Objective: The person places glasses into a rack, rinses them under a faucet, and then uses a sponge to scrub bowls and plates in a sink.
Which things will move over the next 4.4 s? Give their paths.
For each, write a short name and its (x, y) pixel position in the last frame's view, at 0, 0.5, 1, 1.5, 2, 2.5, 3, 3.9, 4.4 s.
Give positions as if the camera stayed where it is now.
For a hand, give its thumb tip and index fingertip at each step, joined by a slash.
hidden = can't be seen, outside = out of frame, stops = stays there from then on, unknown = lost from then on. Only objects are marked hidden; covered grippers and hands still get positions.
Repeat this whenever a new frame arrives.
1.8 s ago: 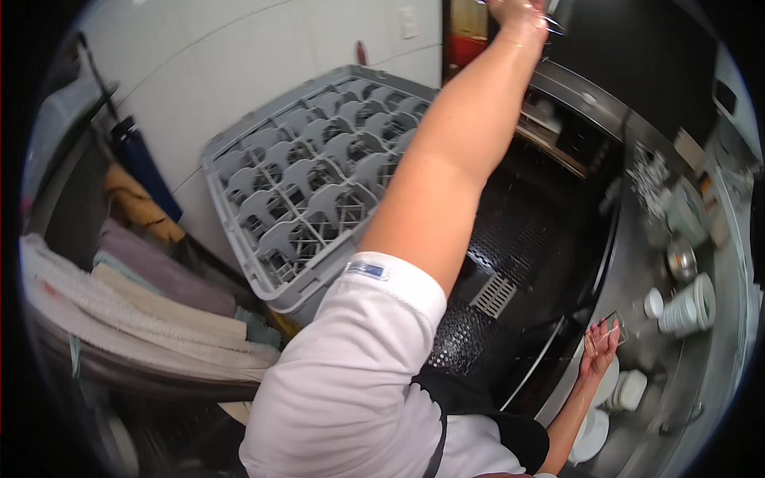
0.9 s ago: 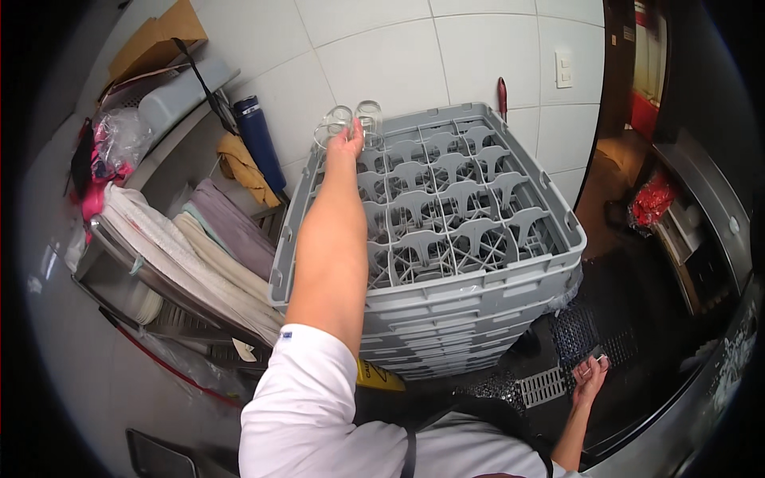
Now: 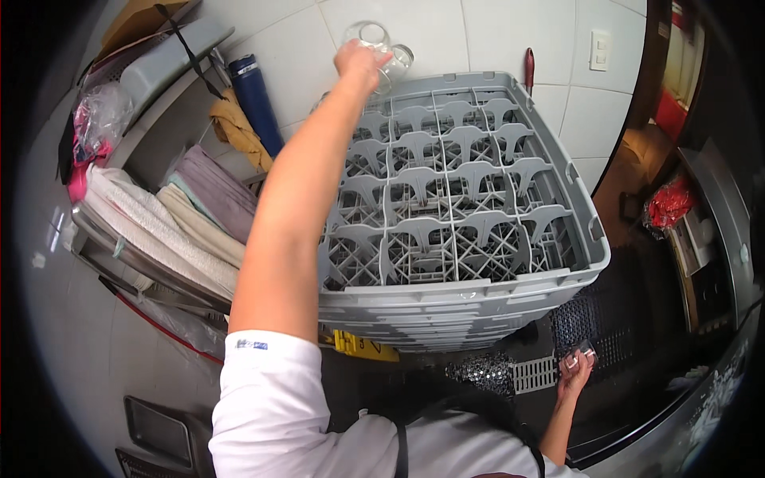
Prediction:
bunch of small clear glasses: (378, 57) (387, 89) (402, 80) (395, 86) stops
short clear glass: (581, 357) (571, 368) (603, 358) (572, 92) (495, 77) hidden hidden hidden hidden
left hand: (367, 48)/(357, 42) (389, 88)/(376, 78) (439, 78)/(458, 65) (432, 116)/(447, 82) (247, 349)/(243, 324) (357, 365)/(358, 366) (466, 334)/(464, 332) (698, 369)/(702, 367) unknown
right hand: (580, 354)/(590, 351) (574, 367)/(582, 361) (608, 363)/(612, 349) (583, 111)/(562, 57) (490, 84)/(484, 85) (633, 141)/(621, 109) (604, 463)/(614, 464) (668, 439)/(669, 444) unknown

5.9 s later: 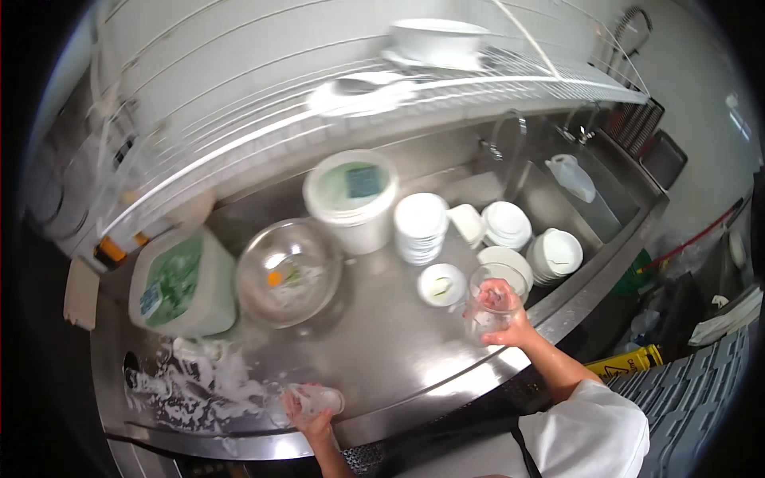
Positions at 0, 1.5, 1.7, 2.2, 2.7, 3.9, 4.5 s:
clear drinking glass: (313, 400) (610, 244) (607, 211) (568, 224) (574, 209) (567, 233) (574, 220)
clear drinking glass: (490, 302) (555, 206) (554, 193) (569, 218) (572, 200) (574, 219) (561, 196)
left hand: (325, 414)/(288, 387) (619, 251)/(598, 244) (618, 221)/(596, 215) (580, 227)/(566, 234) (575, 207)/(574, 208) (574, 232)/(568, 239) (570, 212)/(568, 211)
right hand: (481, 342)/(483, 289) (554, 215)/(549, 195) (552, 203)/(548, 183) (575, 229)/(566, 217) (575, 214)/(564, 198) (582, 233)/(570, 222) (570, 200)/(556, 181)

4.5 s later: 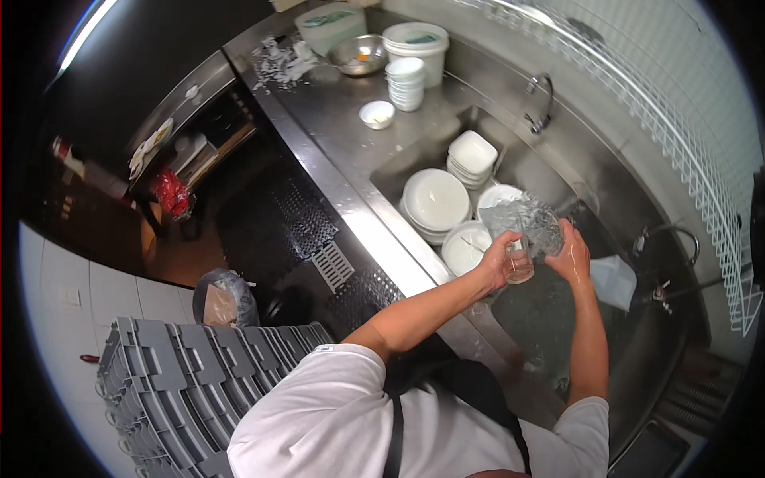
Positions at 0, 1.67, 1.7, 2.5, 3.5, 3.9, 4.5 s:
clear drinking glass: (512, 245) (289, 51) (289, 53) (278, 64) outside outside outside
clear drinking glass: (544, 231) outside stops
left hand: (519, 236)/(530, 248) (272, 58)/(287, 51) (271, 60)/(286, 52) (258, 71)/(273, 62) (283, 24)/(307, 11) (255, 76)/(269, 70) (275, 70)/(287, 62)
right hand: (552, 256)/(562, 221) outside outside outside outside outside outside

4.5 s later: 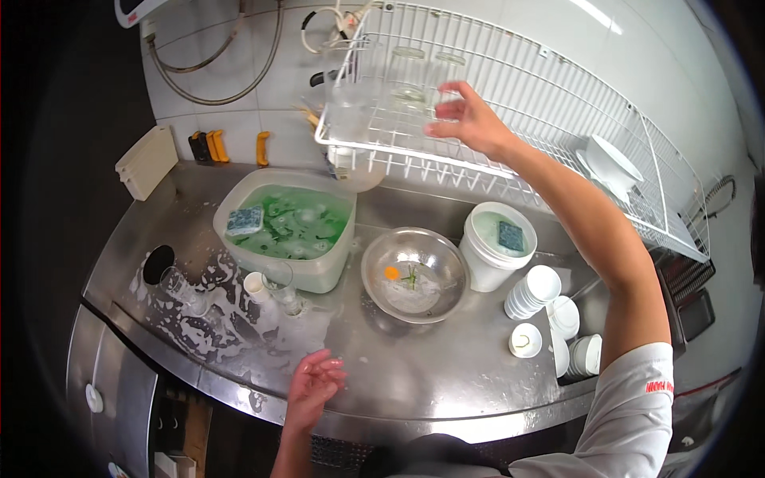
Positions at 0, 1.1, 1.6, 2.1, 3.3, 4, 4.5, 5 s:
short clear tumbler: (409, 104) (483, 97) (726, 271) hidden hidden hidden hidden hidden
small white cup: (256, 286) (256, 286) (256, 286) (256, 286) (256, 286) (256, 286) (262, 287) (273, 339)
left hand: (335, 387)/(324, 353) (362, 423)/(354, 392) (477, 403)/(485, 378) (548, 442)/(554, 426) (545, 462)/(552, 446) (317, 469)/(309, 448) (274, 302)/(261, 284) (288, 352)/(275, 350)
right hand: (427, 133)/(443, 92) (498, 76)/(487, 91) (746, 262)/(719, 240) unknown

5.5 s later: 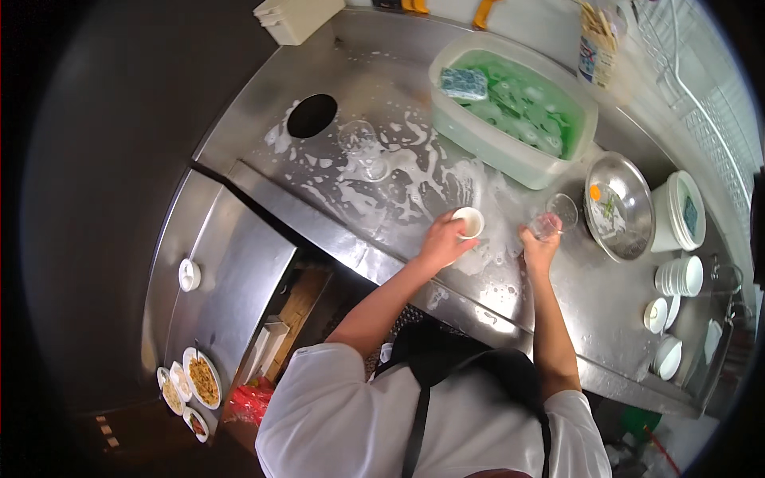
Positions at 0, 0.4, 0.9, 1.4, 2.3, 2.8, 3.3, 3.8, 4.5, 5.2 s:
small white cup: (466, 223) (542, 223) stops
tall flared beer glass: (551, 221) (598, 303) (620, 394) outside (665, 461) (705, 356) hidden hidden (713, 347) (683, 357)
tall clear glass: (363, 151) (363, 151) (342, 152) (536, 291) (682, 379) (698, 388) (692, 351) (682, 343) (704, 352) (680, 354)
left hand: (477, 246)/(462, 239) (527, 247)/(502, 197) (358, 153)/(345, 143) (536, 287)/(542, 260) (662, 386)/(672, 370) (690, 387)/(689, 374) (687, 357)/(681, 349) (676, 351)/(671, 347) (706, 336)/(704, 337) (676, 356)/(671, 353)
right hand: (521, 230)/(540, 217) (582, 295)/(609, 295) (590, 374)/(610, 379) (580, 466)/(583, 477) (651, 451)/(654, 457) (690, 353)/(696, 346) (677, 338)/(675, 333) (674, 355)/(672, 350) (704, 348)/(710, 331) (672, 357)/(676, 349)

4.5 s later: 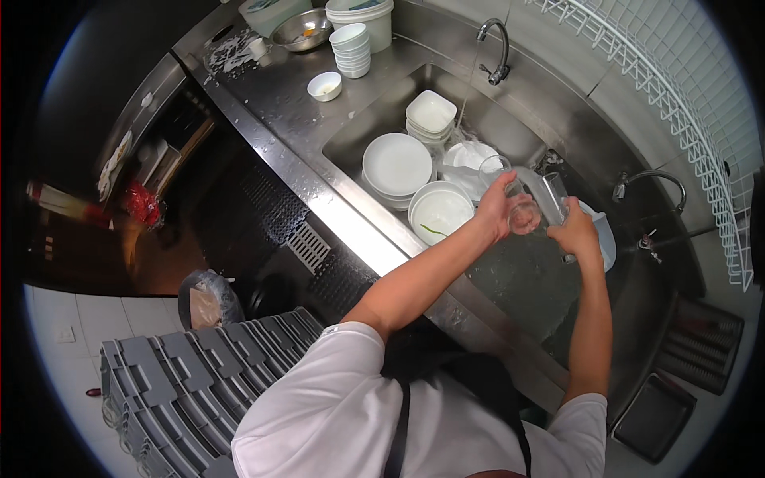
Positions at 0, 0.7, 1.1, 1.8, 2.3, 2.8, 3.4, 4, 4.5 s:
tall flared beer glass: (553, 206) (550, 298) (557, 305) (531, 219) (548, 268) (550, 279) (576, 296) (571, 281) (410, 152)
tall clear glass: (512, 197) (517, 264) (519, 259) (499, 239) (516, 257) (523, 272) (556, 270) (414, 186) (311, 101)
left hand: (511, 170)/(526, 189) (526, 278)/(518, 274) (525, 288)/(519, 281) (508, 230)/(510, 239) (528, 271)/(517, 265) (537, 264)/(535, 275) (554, 246)/(560, 260) (412, 143)/(434, 173) (290, 95)/(318, 93)
right hand: (554, 234)/(568, 207) (540, 302)/(552, 295) (549, 294)/(551, 292) (557, 237)/(556, 212) (538, 288)/(551, 273) (542, 287)/(550, 279) (583, 276)/(570, 273) (589, 278)/(575, 268) (410, 161)/(415, 138)

